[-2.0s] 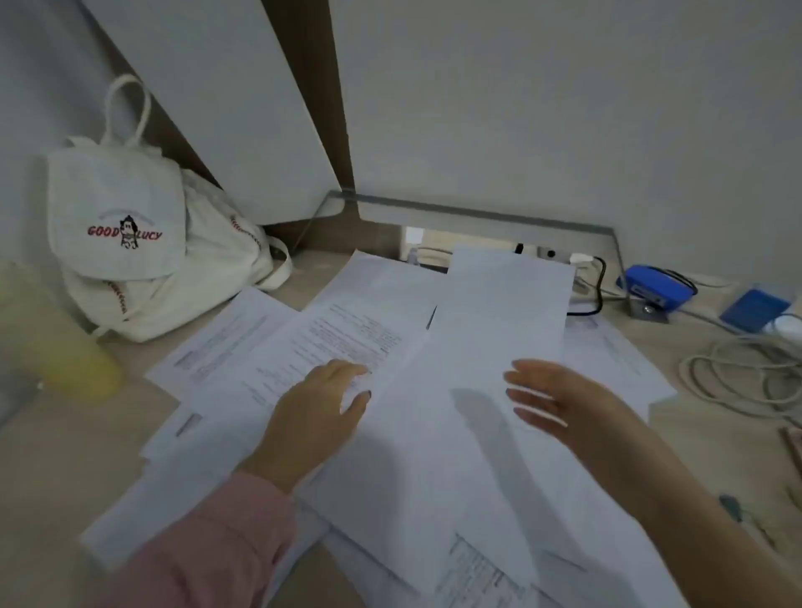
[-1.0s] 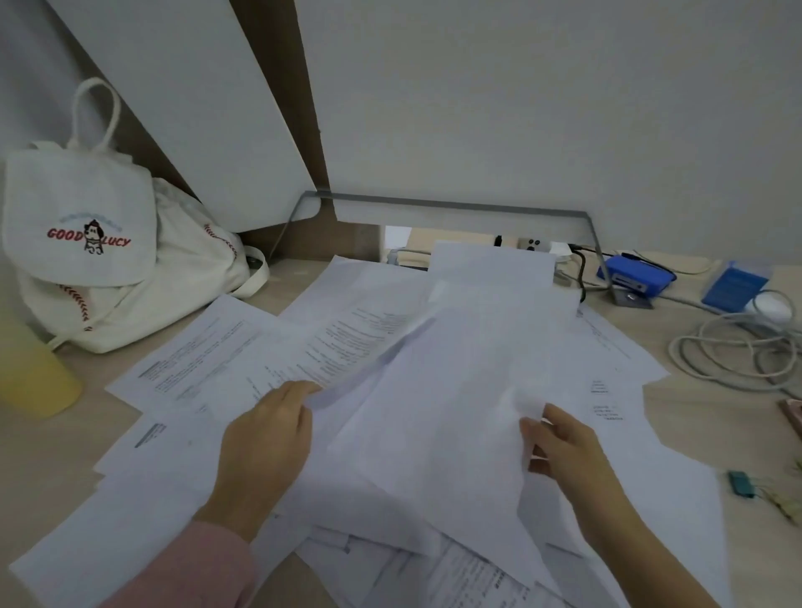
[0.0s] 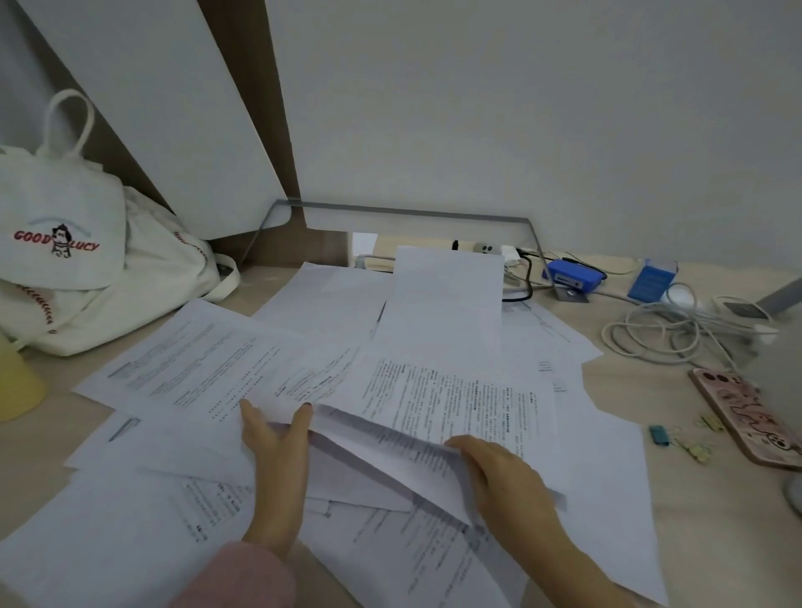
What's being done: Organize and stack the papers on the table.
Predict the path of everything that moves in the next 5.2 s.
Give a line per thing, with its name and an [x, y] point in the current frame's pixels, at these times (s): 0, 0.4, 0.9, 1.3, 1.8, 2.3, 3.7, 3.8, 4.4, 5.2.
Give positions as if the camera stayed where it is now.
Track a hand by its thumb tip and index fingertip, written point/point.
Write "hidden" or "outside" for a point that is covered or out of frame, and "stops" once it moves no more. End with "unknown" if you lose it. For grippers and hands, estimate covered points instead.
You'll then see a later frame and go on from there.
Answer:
printed paper sheet (base of stack): [363, 420] [333, 388] [348, 398] [343, 457] [439, 475] [412, 461] [398, 495] [394, 489] [421, 463] [404, 487]
white sheet with dense text: [445, 414] [445, 410] [486, 417] [463, 459] [454, 467] [408, 457] [394, 521] [391, 514] [421, 477] hidden
white sheet with dense text: [445, 307] [445, 307] [445, 307] [445, 307] [445, 307] [445, 307] [437, 429] [426, 418] [472, 351] [417, 433]
left hand: [308, 398]/[244, 387] [303, 407]/[254, 368] [332, 402]/[329, 383] [346, 433]/[352, 415] [388, 439]/[390, 426] [344, 430]/[341, 420] [347, 390]/[362, 395] [350, 397]/[358, 393] [355, 377]/[370, 382] [361, 410]/[354, 394]
right hand: [465, 442]/[443, 428] [521, 443]/[500, 433] [561, 437]/[554, 415] [546, 437]/[545, 432] [521, 423]/[502, 406] [501, 344]/[510, 333] [538, 388]/[525, 391] [524, 377]/[508, 371] [577, 350]/[572, 343] [442, 553]/[423, 574]

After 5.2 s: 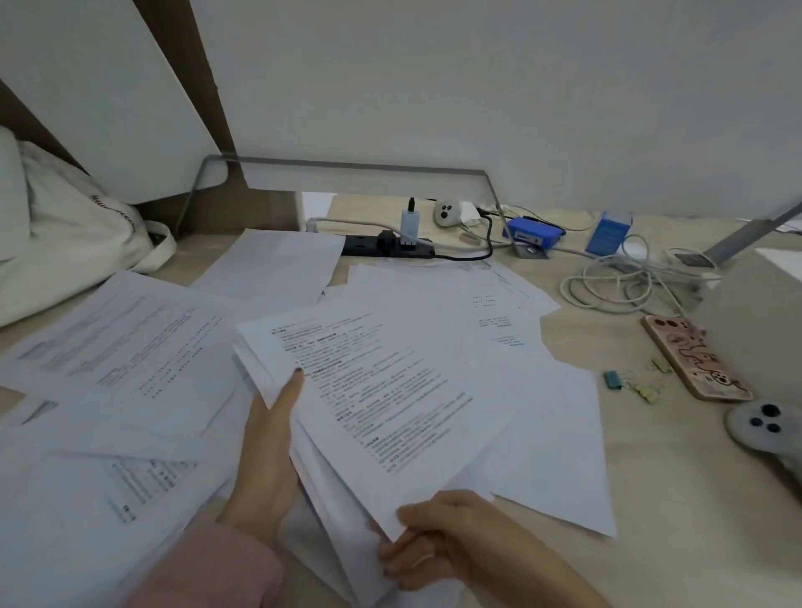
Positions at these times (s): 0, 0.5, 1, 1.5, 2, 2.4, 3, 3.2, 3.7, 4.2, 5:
printed paper sheet (base of stack): [357, 451] [346, 456] [336, 458] [336, 460] [323, 482] [325, 484] [343, 460] [344, 459] [344, 451] [341, 467] [344, 463]
white sheet with dense text: [370, 395] [345, 417] [335, 427] [333, 429] [312, 490] [309, 523] hidden hidden hidden hidden hidden
white sheet with dense text: [420, 307] [420, 307] [407, 329] [405, 239] [322, 371] [312, 396] [329, 421] [330, 420] [329, 424] [332, 462] hidden
white sheet with boxed text: hidden hidden hidden hidden [394, 317] [394, 317] [408, 317] [410, 290] [329, 239] [315, 366] [325, 426]
left hand: [305, 374]/[300, 359] [271, 400]/[275, 372] [260, 414]/[253, 382] [250, 416]/[248, 394] [249, 412]/[249, 389] [253, 412]/[250, 390] [251, 416]/[247, 388] [251, 416]/[247, 389] [250, 408]/[251, 390] [218, 376]/[246, 378] [268, 416]/[257, 388]
right hand: [393, 512]/[374, 536] [505, 373]/[509, 355] [481, 377]/[467, 378] [530, 283]/[509, 250] [376, 477]/[334, 454] [304, 479]/[280, 470] [444, 371]/[444, 383] [454, 337]/[464, 350] [432, 313]/[412, 286] [392, 401]/[382, 408] [389, 384]/[378, 371]

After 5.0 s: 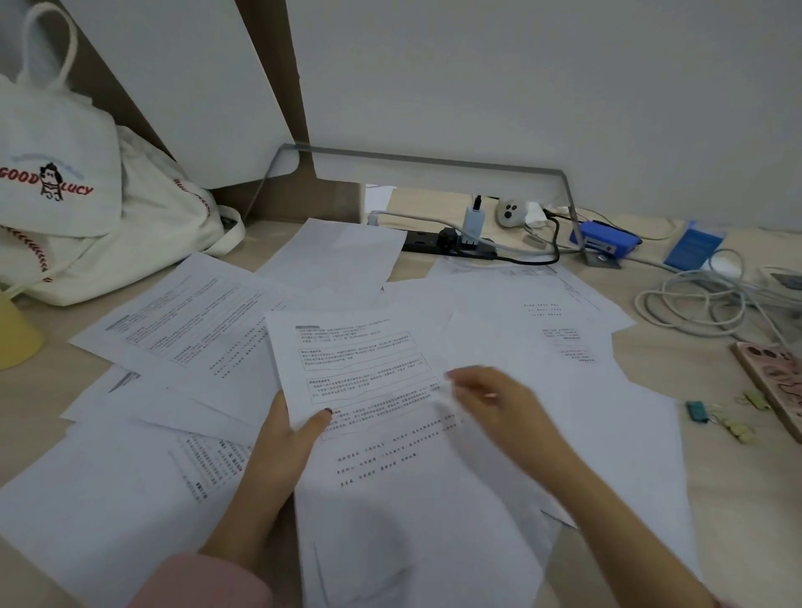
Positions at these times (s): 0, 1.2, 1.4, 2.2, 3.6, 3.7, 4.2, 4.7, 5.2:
white sheet with boxed text: [388, 426] [394, 429] [396, 428] [362, 483] [324, 387] hidden hidden hidden hidden
white sheet with boxed text: [620, 458] [601, 410] [575, 317] [445, 394] [448, 452] [431, 444] [424, 434] [421, 437] [414, 438]
white sheet with dense text: hidden hidden hidden [490, 312] [490, 312] [490, 312] [490, 312] [527, 345] [545, 279]
left hand: [330, 409]/[320, 378] [336, 407]/[333, 378] [334, 406]/[328, 378] [327, 390]/[329, 375] [321, 404]/[329, 380] [330, 397]/[335, 379] stops
right hand: [454, 390]/[443, 375] [602, 333]/[609, 313] [628, 275]/[636, 261] [401, 436]/[392, 440] [504, 384]/[496, 392] [485, 381]/[466, 384] [550, 386]/[586, 364] [589, 363]/[580, 366] [566, 325]/[551, 310]

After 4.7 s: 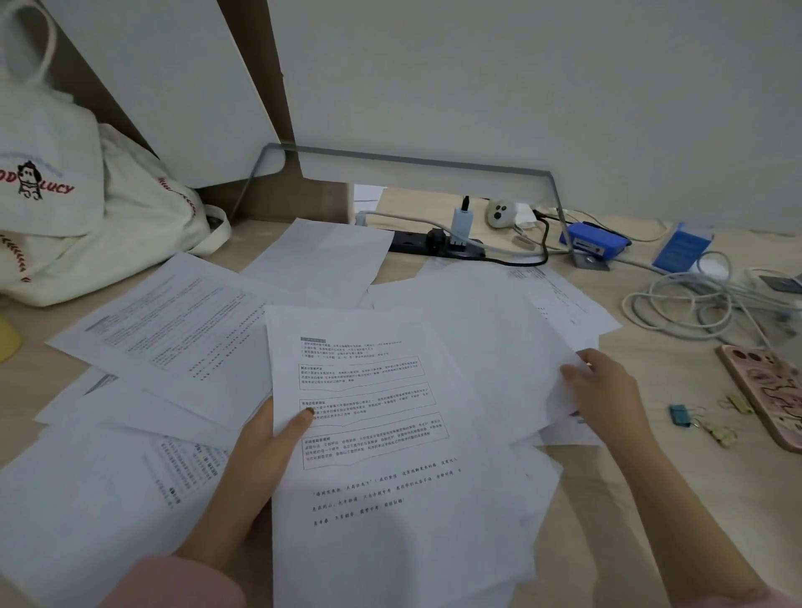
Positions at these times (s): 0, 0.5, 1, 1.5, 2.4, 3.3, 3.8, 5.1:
printed paper sheet (base of stack): [388, 458] [391, 456] [389, 471] [405, 450] [432, 330] [560, 480] [569, 496] [577, 402]
white sheet with boxed text: [386, 445] [383, 444] [372, 492] hidden hidden hidden hidden hidden
white sheet with dense text: [495, 351] [492, 290] [407, 366] [384, 446] [431, 336] [574, 487] [578, 501] [581, 400]
left hand: [312, 406]/[313, 384] [310, 405]/[312, 381] [306, 399]/[311, 380] [315, 407]/[312, 372] [305, 349]/[290, 278] [529, 458]/[536, 436] [545, 474]/[557, 432] [146, 343]/[95, 320]
right hand: [571, 366]/[562, 369] [541, 329]/[526, 313] [440, 441]/[426, 442] [378, 463]/[367, 455] [513, 363]/[520, 320] [709, 488]/[690, 477] [700, 517]/[716, 478] [306, 338]/[334, 300]

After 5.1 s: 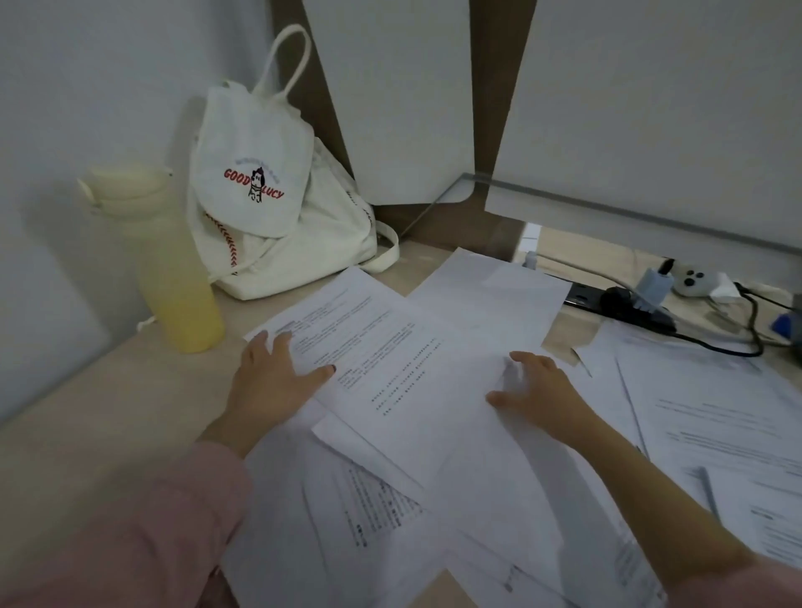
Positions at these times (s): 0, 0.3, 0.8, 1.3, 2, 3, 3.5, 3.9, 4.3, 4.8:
white sheet with boxed text: [370, 357] [369, 354] [391, 360] [391, 466] [363, 526] [349, 498] [361, 507] [359, 496] [368, 494] [370, 489]
white sheet with dense text: [495, 464] [495, 464] [529, 472] [589, 346] [454, 445] [349, 474] [362, 498] [352, 486] [333, 454] hidden
white sheet with dense text: hidden hidden hidden hidden [568, 517] [568, 517] [536, 518] [693, 545] hidden [361, 533]
left hand: [333, 360]/[288, 324] [323, 341]/[273, 309] [313, 316]/[311, 290] [281, 369]/[288, 344] [330, 417]/[343, 406] [255, 439]/[260, 407] [265, 449]/[277, 426] [253, 453]/[259, 424] [249, 455]/[247, 419] [308, 449]/[280, 408]
right hand: [483, 391]/[509, 351] [483, 391]/[511, 347] [544, 361]/[539, 367] [702, 318]/[680, 313] [424, 551]/[423, 545] [530, 420]/[562, 392] [565, 395]/[558, 400] [681, 373]/[660, 374] [669, 412]/[655, 397] [415, 591]/outside

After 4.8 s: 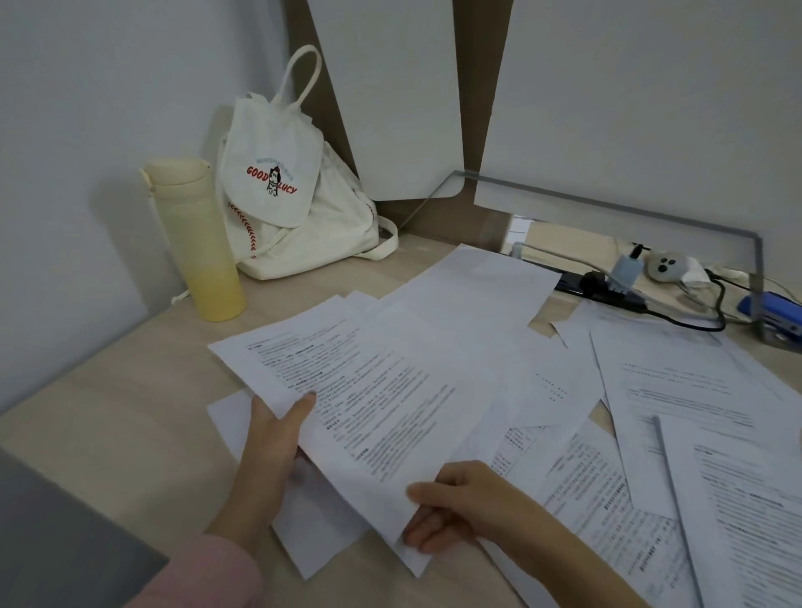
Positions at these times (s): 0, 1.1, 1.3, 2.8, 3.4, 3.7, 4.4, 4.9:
white sheet with boxed text: [370, 432] [314, 434] [319, 438] [345, 476] [373, 490] [369, 496] [372, 463] [378, 442]
white sheet with dense text: [357, 395] [300, 396] [304, 400] [325, 457] [360, 496] [350, 502] hidden hidden
white sheet with boxed text: [470, 357] [470, 357] [439, 387] [441, 411] [391, 371] [396, 384] [363, 434] [363, 410]
blank white paper sheet: [476, 295] [476, 295] [476, 295] [476, 295] [476, 295] [476, 295] [476, 295] [442, 290]
left hand: [318, 387]/[295, 360] [216, 383]/[226, 379] [224, 387]/[230, 392] [293, 383]/[315, 377] [306, 398]/[271, 358] [307, 396]/[289, 362] [294, 389]/[282, 353] [298, 378]/[289, 349]
right hand: [403, 489]/[399, 508] [494, 377]/[507, 360] [473, 381]/[498, 360] [366, 422]/[346, 391] [457, 400]/[474, 378] [462, 418]/[461, 387] [479, 362]/[471, 335] [478, 338]/[482, 340]

